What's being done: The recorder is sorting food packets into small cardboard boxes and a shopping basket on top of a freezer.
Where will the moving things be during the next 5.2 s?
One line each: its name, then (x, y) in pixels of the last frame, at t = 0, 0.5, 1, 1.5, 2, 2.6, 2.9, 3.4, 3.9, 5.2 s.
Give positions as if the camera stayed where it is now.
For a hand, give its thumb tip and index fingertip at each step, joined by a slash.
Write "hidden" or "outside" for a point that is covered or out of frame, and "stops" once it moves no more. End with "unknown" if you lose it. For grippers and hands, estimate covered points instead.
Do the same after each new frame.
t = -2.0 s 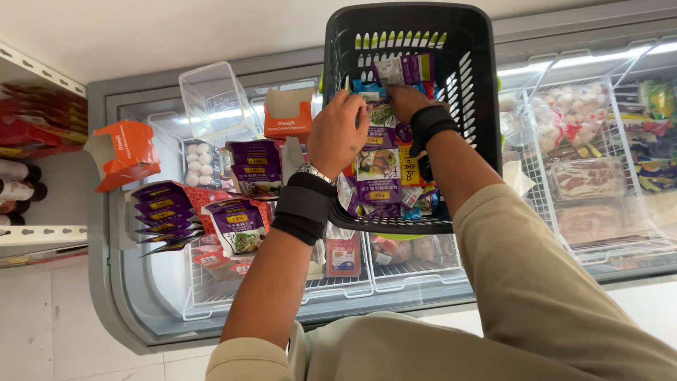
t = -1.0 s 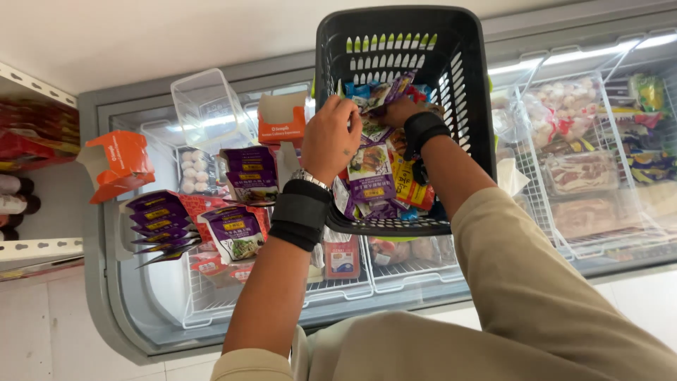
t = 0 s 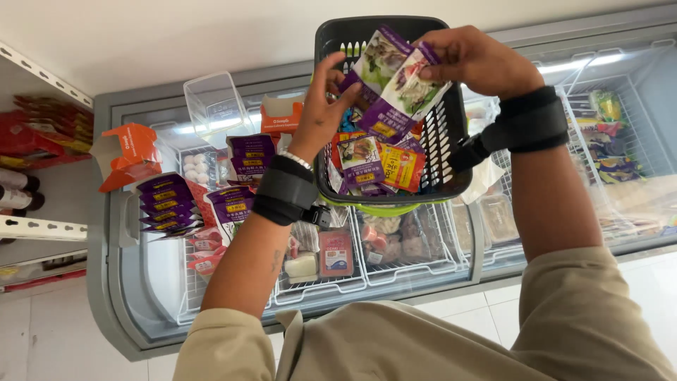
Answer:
black shopping basket: (389, 114) (389, 114) (389, 114) (389, 114) (389, 114) (389, 114) (389, 114) (389, 114) (392, 99) (387, 119)
purple soup base packet: (372, 66) (297, 112) (243, 155) (295, 168) (237, 213) (252, 218) (237, 213) (236, 215) hidden hidden
purple soup base packet: (407, 95) (347, 160) (310, 190) (307, 172) (232, 224) (247, 228) (239, 219) stops
left hand: (360, 91)/(351, 66) (281, 134)/(284, 121) (222, 164)/(233, 153) (279, 179)/(285, 166) (216, 221)/(215, 212) (240, 219)/(243, 212) (245, 228)/(232, 215) (253, 231)/(255, 222) (326, 141)/(330, 128) (317, 156)/(327, 149)
right hand: (419, 77)/(405, 66) (377, 144)/(371, 118) (349, 162)/(346, 149) (352, 162)/(351, 153) (269, 210)/(266, 195) (273, 227)/(278, 223) (274, 231)/(277, 225) (309, 234)/(299, 223) (338, 146)/(347, 140) (343, 137)/(355, 140)

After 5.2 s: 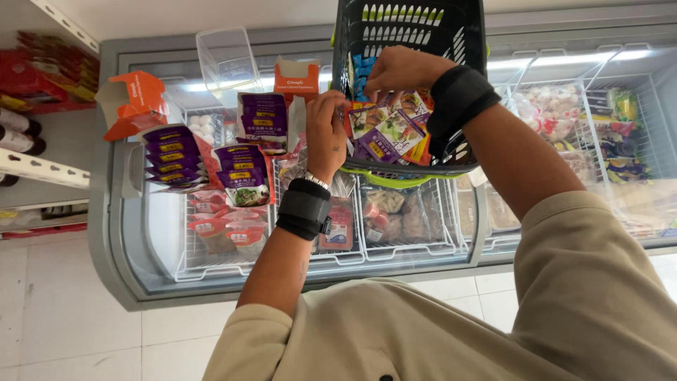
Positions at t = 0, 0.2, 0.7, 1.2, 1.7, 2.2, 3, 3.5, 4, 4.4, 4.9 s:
black shopping basket: (410, 79) (411, 74) (407, 81) (402, 101) stops
orange cardboard box: (296, 78) (296, 78) (296, 78) (296, 78) (296, 78) (296, 78) (306, 74) (282, 31) (171, 164) (188, 203) (235, 208)
purple pork soup packet: hidden hidden (378, 112) (368, 52) (192, 123) (149, 112) (118, 114) (156, 137) (80, 209) (155, 213) (210, 204)
left hand: (336, 114)/(346, 107) (335, 114)/(345, 108) (332, 114)/(343, 113) (329, 113)/(328, 89) (166, 114)/(168, 107) (120, 127)/(115, 105) (99, 117)/(103, 119) (139, 141)/(141, 143) (61, 220)/(59, 211) (142, 221)/(139, 217) (197, 198)/(195, 193)
right hand: (363, 97)/(374, 103) (352, 131)/(364, 125) (373, 106)/(384, 103) (414, 41)/(414, 39) (240, 120)/(242, 93) (200, 116)/(200, 103) (324, 91)/(319, 71) (296, 77)/(297, 70) (206, 213)/(205, 209) (221, 238)/(223, 236) (251, 239)/(254, 235)

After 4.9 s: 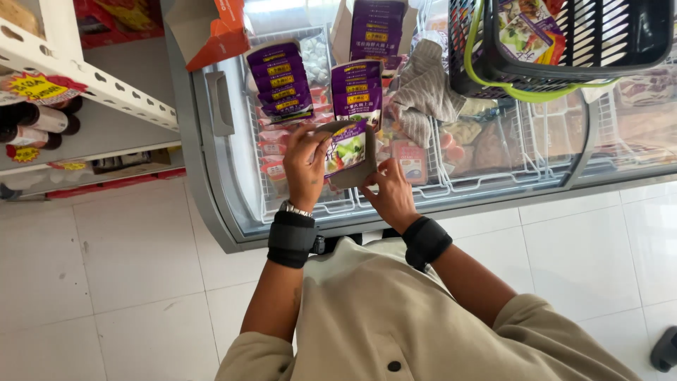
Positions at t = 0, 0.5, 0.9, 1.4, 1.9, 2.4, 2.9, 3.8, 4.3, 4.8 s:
black shopping basket: (561, 32) (561, 32) (561, 32) (561, 32) (561, 32) (561, 32) outside outside (577, 14) (577, 14)
orange cardboard box: (347, 155) (357, 137) (360, 128) (364, 127) (373, 130) stops
purple pork soup packet: (345, 147) (360, 118) (360, 112) (369, 114) (374, 117) (375, 112) stops
purple pork soup packet: (523, 37) (523, 37) (523, 37) (523, 37) (523, 37) (523, 37) (475, 72) outside outside outside
left hand: (329, 141)/(327, 134) (344, 117)/(344, 110) (344, 117)/(347, 100) (355, 112)/(352, 102) (360, 108)/(357, 95) outside outside outside outside outside
right hand: (363, 188)/(369, 184) (356, 165)/(372, 133) (368, 165)/(370, 131) (381, 156)/(377, 130) (391, 155)/(383, 133) outside (501, 65)/(477, 35) outside outside outside

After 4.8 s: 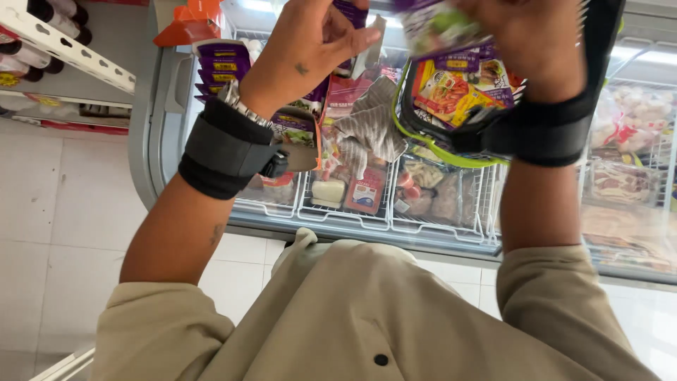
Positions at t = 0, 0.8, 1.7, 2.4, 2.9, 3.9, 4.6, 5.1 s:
black shopping basket: (487, 85) (487, 85) (487, 85) (513, 52) (504, 57) (508, 83) stops
purple pork soup packet: (439, 23) (285, 124) stops
purple seafood soup packet: hidden hidden hidden (447, 42) (458, 30) (265, 15) outside (335, 20)
left hand: (372, 37)/(367, 5) (268, 117)/(262, 112) (297, 67)/(297, 43) (426, 80)/(435, 66) (412, 85)/(423, 75) (242, 9)/outside (288, 8)/outside (311, 34)/(314, 21)
right hand: (472, 9)/(471, 10) (309, 122)/(313, 115) outside (434, 62)/(447, 43) (466, 34)/(474, 18) unknown

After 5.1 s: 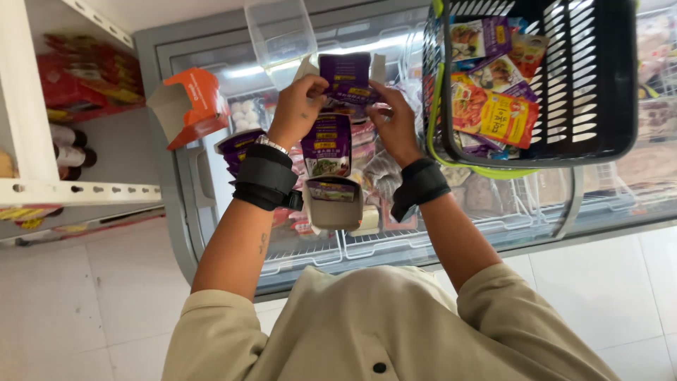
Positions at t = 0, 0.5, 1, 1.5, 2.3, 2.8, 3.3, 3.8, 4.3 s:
black shopping basket: (531, 76) (531, 76) (531, 76) (513, 75) (508, 59) (519, 62) (515, 86) stops
purple seafood soup packet: (501, 78) (501, 78) (501, 78) (501, 78) (469, 75) (474, 61) (500, 16) (350, 81) (345, 81)
left hand: (324, 99)/(324, 86) (279, 101)/(278, 99) (372, 102)/(373, 96) (502, 90)/(501, 86) (482, 76)/(476, 77) (483, 76)/(474, 76) (492, 35)/outside (321, 56)/(329, 50) (330, 80)/(338, 73)
right hand: (366, 113)/(369, 87) (384, 111)/(360, 96) (433, 114)/(425, 96) (529, 8)/(528, 1) (469, 65)/(469, 50) (465, 58)/(471, 33) outside (373, 125)/(381, 95) (373, 131)/(380, 104)

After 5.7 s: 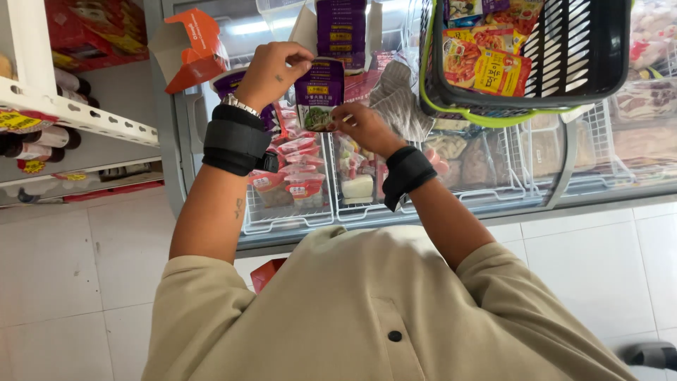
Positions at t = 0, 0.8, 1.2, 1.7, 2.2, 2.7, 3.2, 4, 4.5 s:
orange cardboard box: (268, 274) (268, 274) (268, 274) (268, 274) (268, 274) (268, 274) (276, 268) (270, 304) (247, 338)
purple pork soup packet: hidden hidden hidden (308, 260) (308, 260) (308, 260) (308, 260) (311, 264) (321, 296)
purple pork soup packet: (330, 124) (330, 124) (330, 124) (330, 124) (330, 124) (330, 124) (337, 287) (326, 261) (334, 280)
left hand: (310, 63)/(311, 58) (264, 145)/(267, 140) (294, 177)/(297, 175) (298, 244)/(303, 243) (294, 290)/(296, 288) (292, 285)/(292, 284) (306, 253)/(297, 239) (284, 269)/(282, 268) (267, 280)/(266, 276)
right hand: (337, 125)/(333, 114) (327, 168)/(322, 159) (366, 182)/(360, 173) (373, 216)/(367, 213) (343, 276)/(339, 273) (343, 283)/(342, 281) (344, 281)/(335, 270) (326, 256)/(330, 246) (327, 275)/(331, 267)

